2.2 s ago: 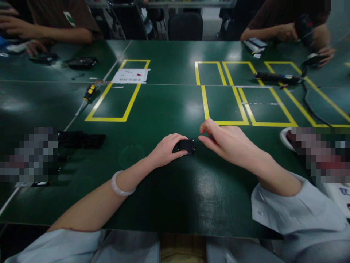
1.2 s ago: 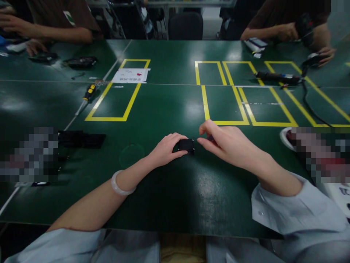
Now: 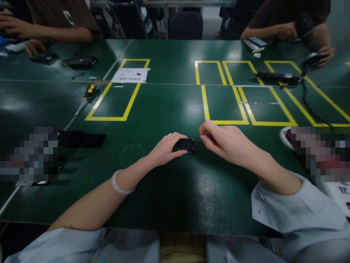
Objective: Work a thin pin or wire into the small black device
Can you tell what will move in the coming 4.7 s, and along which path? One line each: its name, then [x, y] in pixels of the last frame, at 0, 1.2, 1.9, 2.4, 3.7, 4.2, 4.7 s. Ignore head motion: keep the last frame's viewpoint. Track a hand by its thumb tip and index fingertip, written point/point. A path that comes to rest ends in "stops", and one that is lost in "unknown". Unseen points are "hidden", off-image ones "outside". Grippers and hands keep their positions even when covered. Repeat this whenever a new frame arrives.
right hand: [204, 138]/[202, 137] [202, 140]/[202, 136] [202, 140]/[201, 136] [199, 140]/[202, 138] [194, 139]/[196, 138] [196, 138]/[198, 137] [195, 141]/[200, 141]

